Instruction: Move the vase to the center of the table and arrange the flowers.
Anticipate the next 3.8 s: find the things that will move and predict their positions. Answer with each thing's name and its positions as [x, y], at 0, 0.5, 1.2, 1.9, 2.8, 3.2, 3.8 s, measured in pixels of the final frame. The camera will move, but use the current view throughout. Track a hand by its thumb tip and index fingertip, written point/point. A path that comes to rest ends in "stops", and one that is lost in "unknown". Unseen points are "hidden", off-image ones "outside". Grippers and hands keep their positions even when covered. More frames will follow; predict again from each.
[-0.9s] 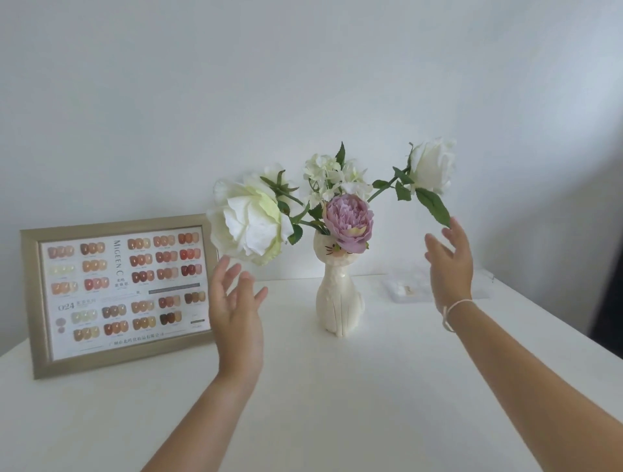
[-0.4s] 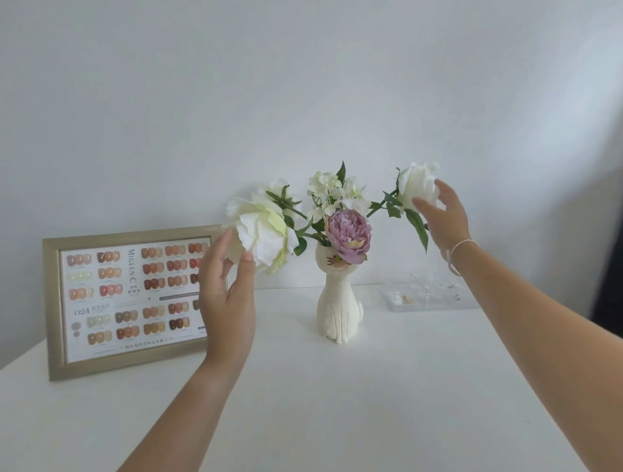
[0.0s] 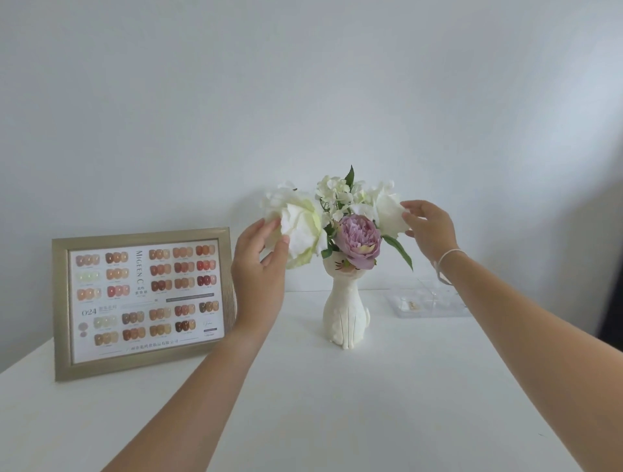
half-open white rose: [388, 211] [382, 212] [386, 197] stops
small white rose with green sepals: [281, 199] [281, 199] [277, 201] [289, 202] [287, 202] [302, 198] hidden
left hand: [282, 236]/[279, 213] [296, 234]/[292, 212] [259, 189]/[260, 183] [274, 199]/[282, 203] [270, 183]/[280, 192] [266, 181]/[289, 194] [281, 154]/[308, 178]
right hand: [405, 214]/[399, 205] [397, 222]/[391, 212] [338, 220]/[338, 196] [338, 231]/[335, 208] [347, 233]/[338, 207] [351, 232]/[338, 209] [350, 220]/[344, 196]

